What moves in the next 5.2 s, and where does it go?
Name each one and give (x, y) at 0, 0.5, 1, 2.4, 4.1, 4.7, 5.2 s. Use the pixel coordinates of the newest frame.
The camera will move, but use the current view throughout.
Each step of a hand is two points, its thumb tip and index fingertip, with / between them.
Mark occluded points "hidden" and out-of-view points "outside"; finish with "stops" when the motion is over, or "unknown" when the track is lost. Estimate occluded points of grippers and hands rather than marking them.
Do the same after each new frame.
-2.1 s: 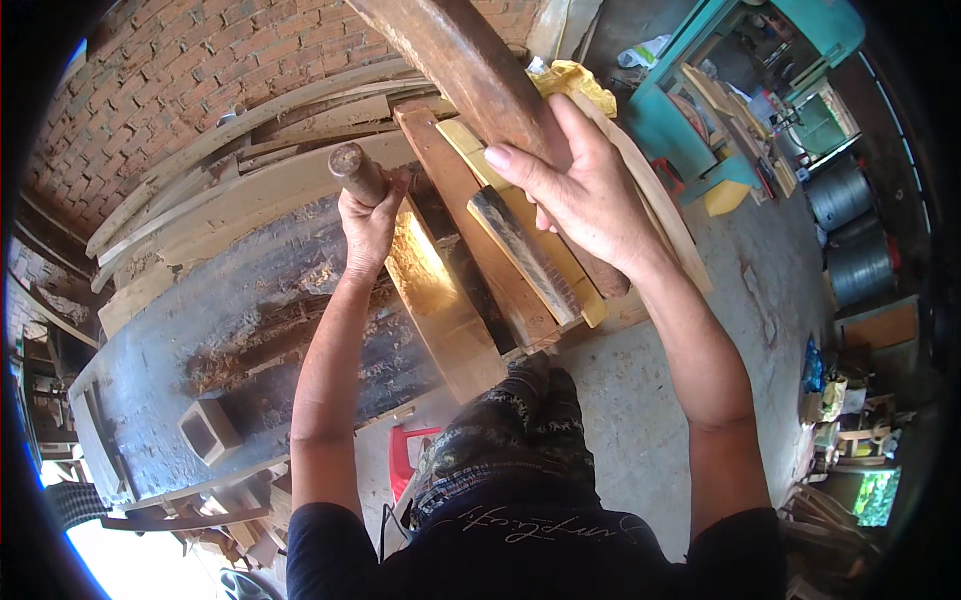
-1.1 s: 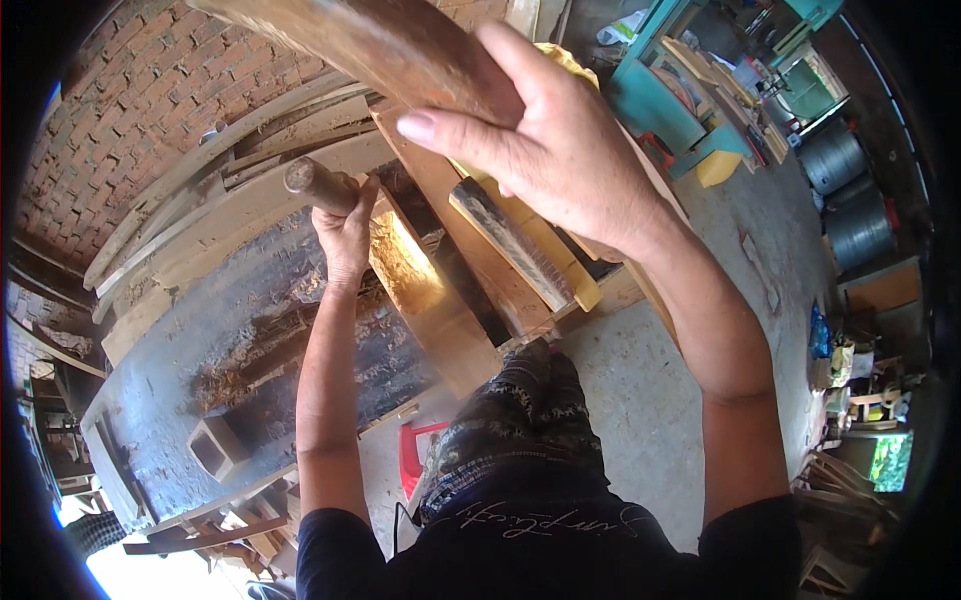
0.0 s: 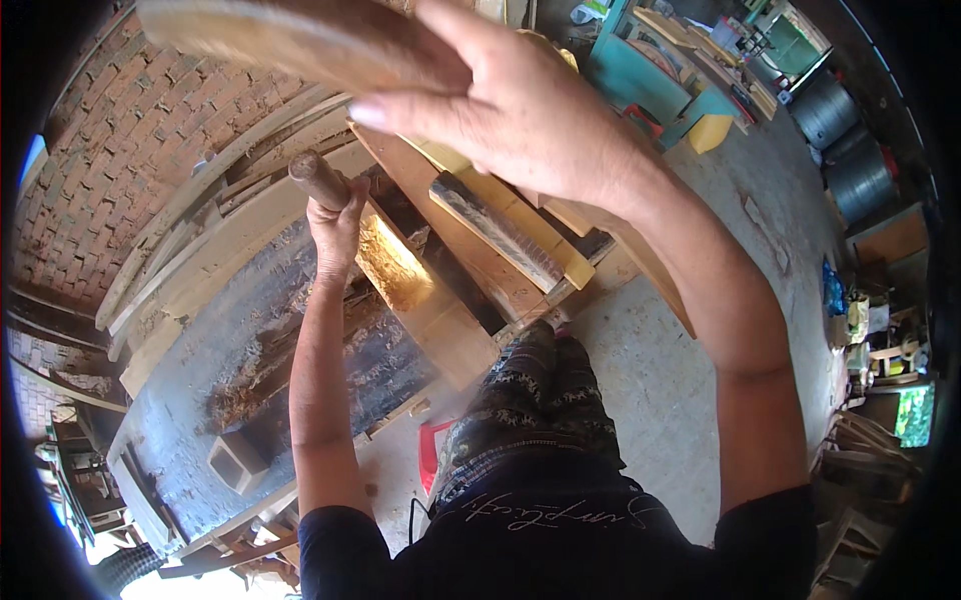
curved wooden mallet club: (413, 63) (393, 52) (379, 31) (395, 140) (361, 86) (360, 138) (345, 153)
wooden-handled chisel: (332, 193) (334, 181) (328, 183) (309, 172) (304, 186) (298, 215) (322, 202)
left hand: (362, 185)/(350, 189) (365, 177)/(351, 181) (362, 178)/(348, 182) (342, 164)/(324, 165) (335, 175)/(317, 179) (326, 196)/(307, 202) (345, 192)/(326, 183)
right hand: (371, 135)/(401, 99) (339, 108)/(374, 65) (333, 105)/(375, 56) (369, 159)/(403, 129) (322, 128)/(358, 89) (341, 178)/(373, 124) (330, 195)/(352, 151)

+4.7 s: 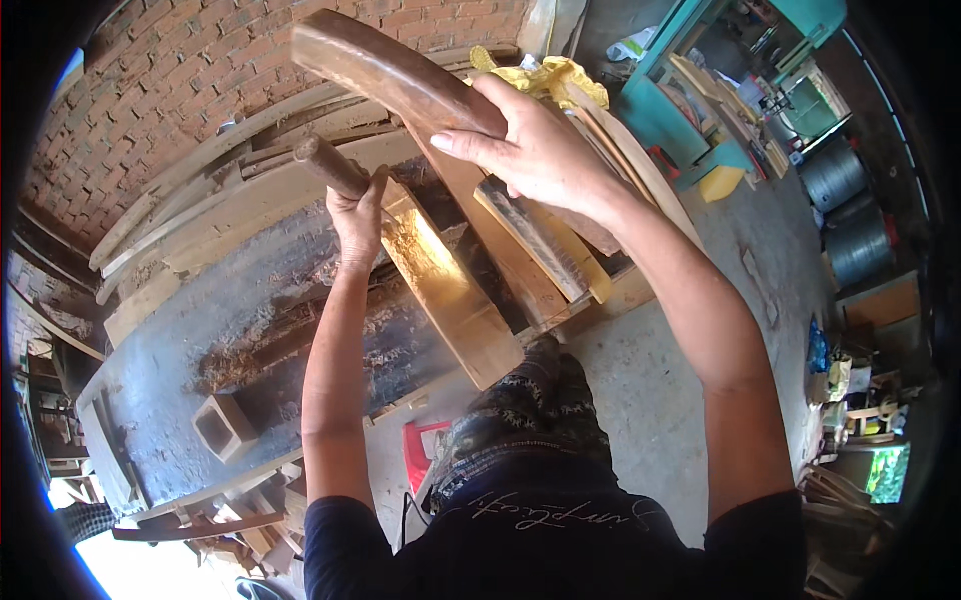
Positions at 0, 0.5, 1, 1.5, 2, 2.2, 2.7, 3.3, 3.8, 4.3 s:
curved wooden mallet club: (458, 117) (448, 125) (501, 65) (470, 113) (510, 61) (467, 98) (457, 126) (478, 50) (514, 89) (539, 98)
wooden-handled chisel: (350, 181) (378, 174) (369, 173) (391, 172) (373, 176) (380, 169) (363, 166) (361, 157) (384, 152) (355, 176)
left hand: (382, 170)/(362, 171) (403, 170)/(386, 157) (399, 165)/(381, 170) (417, 169)/(402, 150) (407, 168)/(390, 167) (409, 165)/(394, 157) (398, 158)/(380, 155) (396, 156)/(376, 154) (410, 156)/(393, 143) (392, 162)/(376, 166)
right hand: (439, 147)/(465, 109) (429, 158)/(450, 126) (455, 64)/(483, 57) (454, 136)/(468, 109) (471, 51)/(488, 40) (449, 143)/(460, 110) (435, 138)/(457, 109) (426, 72)/(450, 58) (423, 80)/(446, 52) (498, 119)/(510, 94)

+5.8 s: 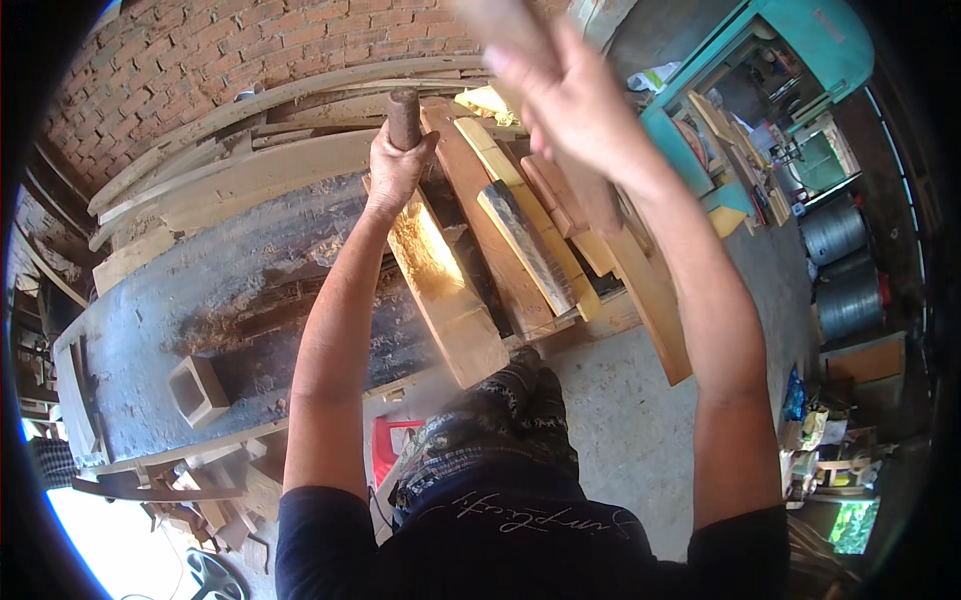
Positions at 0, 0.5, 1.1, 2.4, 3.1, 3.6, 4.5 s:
curved wooden mallet club: (548, 90) (478, 116) (511, 215) (561, 433) (579, 428) (523, 389) (561, 421)
wooden-handled chisel: (404, 138) (375, 129) (366, 166) (480, 337) (477, 319) stops
left hand: (436, 133)/(416, 137) (409, 122)/(391, 126) (402, 155)/(384, 161) (489, 348)/(495, 324) (473, 322)/(483, 304) stops
right hand: (479, 80)/(504, 71) (452, 119)/(486, 89) (505, 241)/(518, 222) (524, 434)/(538, 415) (533, 423)/(538, 403) (508, 410)/(524, 389) (515, 417)/(525, 396)

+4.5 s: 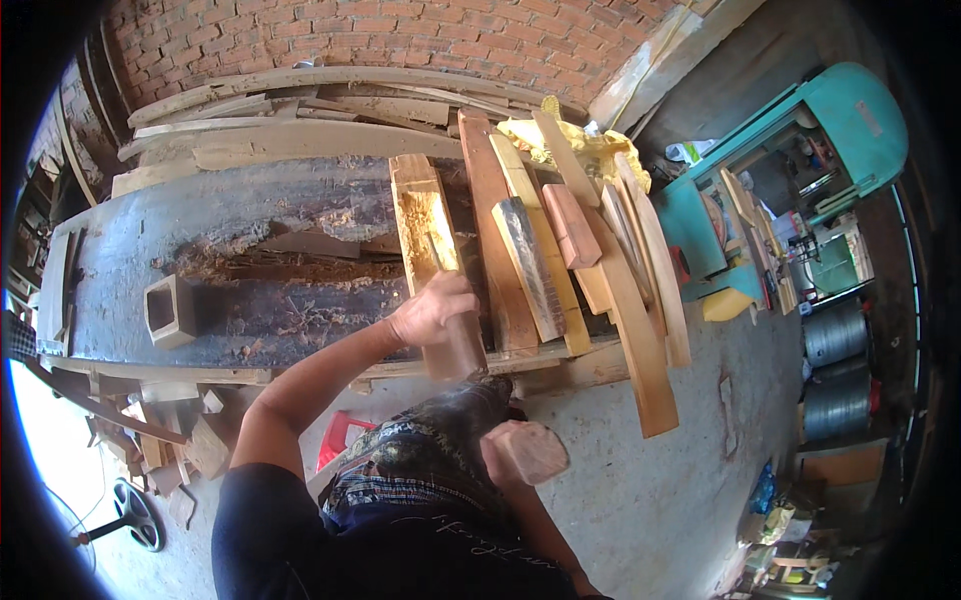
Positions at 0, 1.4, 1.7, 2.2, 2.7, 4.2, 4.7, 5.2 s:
curved wooden mallet club: (521, 453) (522, 408) (517, 404) (537, 437) (498, 396) (488, 349) (534, 363) (567, 421)
wooden-handled chisel: (458, 322) (452, 312) (453, 322) (454, 324) (450, 319) (410, 329) (461, 340) (502, 298)
left hand: (456, 330)/(463, 313) (453, 317)/(464, 298) (464, 329)/(475, 311) (457, 323)/(469, 308) (466, 317)/(458, 304) (409, 327)/(423, 305) (470, 340)/(475, 318) (520, 334)/(521, 287)
right hand: (475, 439)/(490, 419) (487, 427)/(508, 410) (490, 436)/(507, 417) (492, 439)/(500, 424) (471, 422)/(497, 402) (466, 376)/(484, 366) (497, 389)/(519, 377) (528, 432)/(546, 423)

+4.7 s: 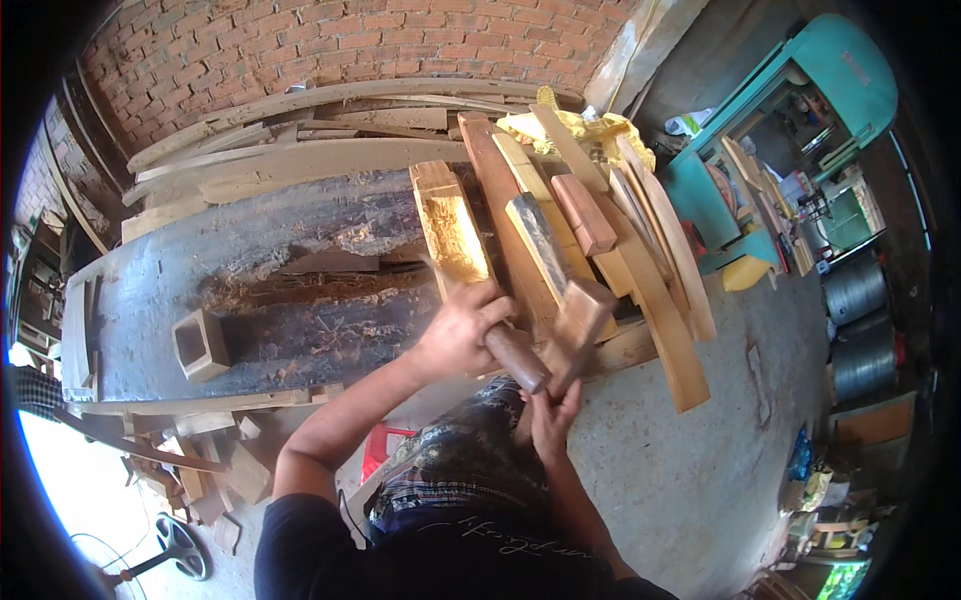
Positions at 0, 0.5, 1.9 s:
curved wooden mallet club: (568, 352) (605, 406) (570, 430)
wooden-handled chisel: (495, 337) (531, 293) (498, 339)
left hand: (504, 336)/(507, 315) (553, 326)/(548, 279) (519, 343)/(506, 325)
right hand: (534, 382)/(554, 368) (568, 421)/(585, 410) (517, 428)/(540, 403)

